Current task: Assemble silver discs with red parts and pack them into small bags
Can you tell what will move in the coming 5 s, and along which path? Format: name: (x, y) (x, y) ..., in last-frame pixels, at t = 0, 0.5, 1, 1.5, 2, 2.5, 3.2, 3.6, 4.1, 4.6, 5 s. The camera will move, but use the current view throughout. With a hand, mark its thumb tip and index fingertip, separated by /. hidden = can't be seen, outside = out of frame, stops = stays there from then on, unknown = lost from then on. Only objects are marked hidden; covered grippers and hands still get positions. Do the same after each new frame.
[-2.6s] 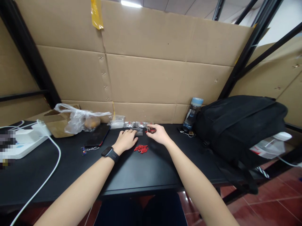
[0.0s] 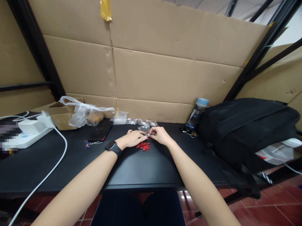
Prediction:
left hand: (147, 137)/(148, 141) (148, 138)/(148, 143) (148, 138)/(148, 143) (146, 137)/(146, 142) (136, 132)/(143, 129) (140, 133)/(141, 133) (140, 131)/(140, 132) (141, 132)/(140, 130) (141, 133)/(144, 133) (140, 137)/(144, 134) (141, 134)/(143, 133)
right hand: (151, 137)/(150, 136) (149, 135)/(150, 132) (148, 133)/(150, 129) (149, 131)/(150, 128) (154, 133)/(152, 130) (150, 135)/(149, 132) (152, 132)/(152, 132) (153, 131)/(152, 133) (153, 133)/(153, 136) (152, 134)/(146, 131) (149, 134)/(147, 132)

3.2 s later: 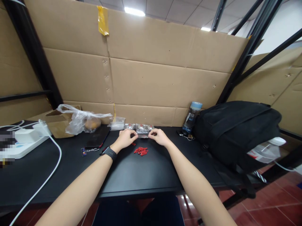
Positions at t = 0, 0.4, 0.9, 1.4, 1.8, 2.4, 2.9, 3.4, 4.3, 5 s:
small clear plastic bag: (143, 135) (144, 135) (143, 137) (143, 138) (142, 137) (141, 136) (141, 135) (136, 132) stops
silver disc: (143, 135) (144, 136) (143, 138) (143, 138) (142, 137) (141, 136) (141, 135) (136, 132) (136, 133) hidden
left hand: (138, 136)/(137, 137) (138, 137)/(138, 135) (138, 138)/(141, 137) (137, 142)/(142, 138) (138, 139)/(141, 138) (137, 135)/(138, 137) (136, 135)/(136, 135) (131, 132)/(131, 131) (130, 142)/(134, 140) (137, 140)/(137, 142)
right hand: (149, 136)/(149, 137) (150, 136)/(150, 138) (150, 138)/(150, 140) (149, 138)/(144, 136) (147, 138)/(144, 136) (145, 136)/(144, 135) (148, 138)/(146, 132) (149, 137)/(148, 132) (158, 142)/(155, 136) (158, 141)/(155, 135)

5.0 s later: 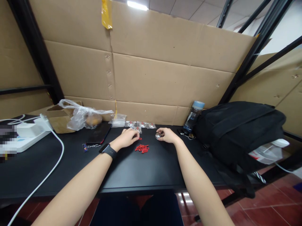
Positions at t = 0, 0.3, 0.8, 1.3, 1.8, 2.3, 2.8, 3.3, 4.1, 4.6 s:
silver disc: (158, 136) (157, 134) (150, 132) (144, 131) (144, 131) (143, 131) (144, 133) (144, 133) (142, 136) (143, 139)
small red plastic part: (140, 139) (144, 137) (143, 134) (142, 131) hidden hidden hidden (144, 134) (145, 136) (144, 137)
left hand: (138, 138)/(138, 139) (142, 137)/(141, 138) (142, 135)/(142, 134) (142, 131)/(141, 132) (142, 131)/(143, 132) (142, 132)/(143, 132) (143, 132)/(143, 132) (144, 131)/(144, 130) (145, 141)/(144, 135) (144, 141)/(145, 136)
right hand: (159, 140)/(156, 133) (158, 139)/(155, 132) (151, 138)/(149, 129) (145, 137)/(146, 128) (143, 138)/(145, 127) (143, 138)/(145, 128) (146, 136)/(144, 134) (146, 134)/(146, 135) stops

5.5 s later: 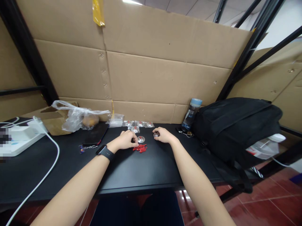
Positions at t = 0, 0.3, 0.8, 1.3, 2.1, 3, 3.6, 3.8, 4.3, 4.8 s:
silver disc: (155, 135) (156, 135) (156, 135) (154, 132) (141, 130) (140, 129) (140, 130) (140, 130) (142, 130) (142, 133)
small red plastic part: (138, 146) (136, 143) (136, 143) (137, 134) (140, 130) hidden hidden (140, 131) (142, 132) (143, 134)
left hand: (138, 144)/(136, 145) (134, 142)/(134, 144) (134, 142)/(135, 143) (136, 135)/(136, 136) (138, 130)/(139, 131) (139, 131)/(140, 132) (140, 130)/(140, 131) (139, 130)/(139, 130) (141, 132)/(141, 132) (143, 140)/(143, 128)
right hand: (155, 139)/(153, 133) (156, 138)/(154, 134) (157, 138)/(155, 134) (154, 136)/(152, 130) (141, 135)/(142, 127) (141, 137)/(142, 127) (142, 136)/(143, 131) (143, 133)/(142, 131) (143, 133)/(143, 134) (144, 134)/(144, 134)

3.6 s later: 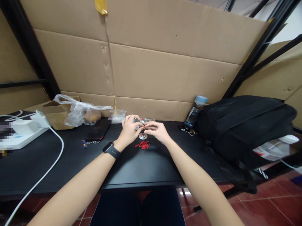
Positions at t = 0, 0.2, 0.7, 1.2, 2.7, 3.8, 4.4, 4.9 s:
small clear plastic bag: hidden hidden hidden hidden hidden (118, 118) (126, 114) (147, 129)
silver disc: (143, 127) (142, 127) (144, 127) (144, 129) (144, 133) (150, 137) stops
small red plastic part: hidden (143, 127) (144, 129) (146, 131) (148, 132) (151, 134) (151, 134) hidden
left hand: (143, 127)/(143, 128) (142, 126)/(142, 127) (143, 129)/(143, 129) (146, 136)/(146, 125) (147, 139)/(147, 130) (123, 128)/(123, 126) (128, 123)/(132, 117) (144, 135)/(147, 134)
right hand: (145, 133)/(146, 128) (147, 130)/(145, 127) (146, 130)/(146, 131) (147, 131)/(147, 131) (152, 131)/(151, 132) (153, 135)/(151, 132) (153, 135)/(150, 131) (151, 137)/(149, 134)

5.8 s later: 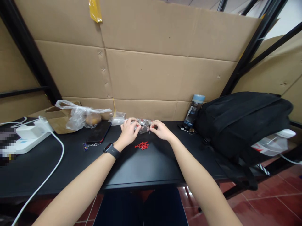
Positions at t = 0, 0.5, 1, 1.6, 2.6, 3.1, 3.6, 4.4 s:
left hand: (140, 128)/(140, 128) (141, 126)/(141, 126) (141, 127)/(141, 127) (142, 134)/(143, 132) (142, 139)/(146, 140) (135, 140)/(147, 141) stops
right hand: (151, 129)/(151, 130) (144, 128)/(146, 128) (145, 128)/(144, 122) (149, 130)/(149, 122) (150, 141)/(149, 132) (148, 140)/(149, 132) (151, 137)/(148, 131) (148, 133)/(147, 127)

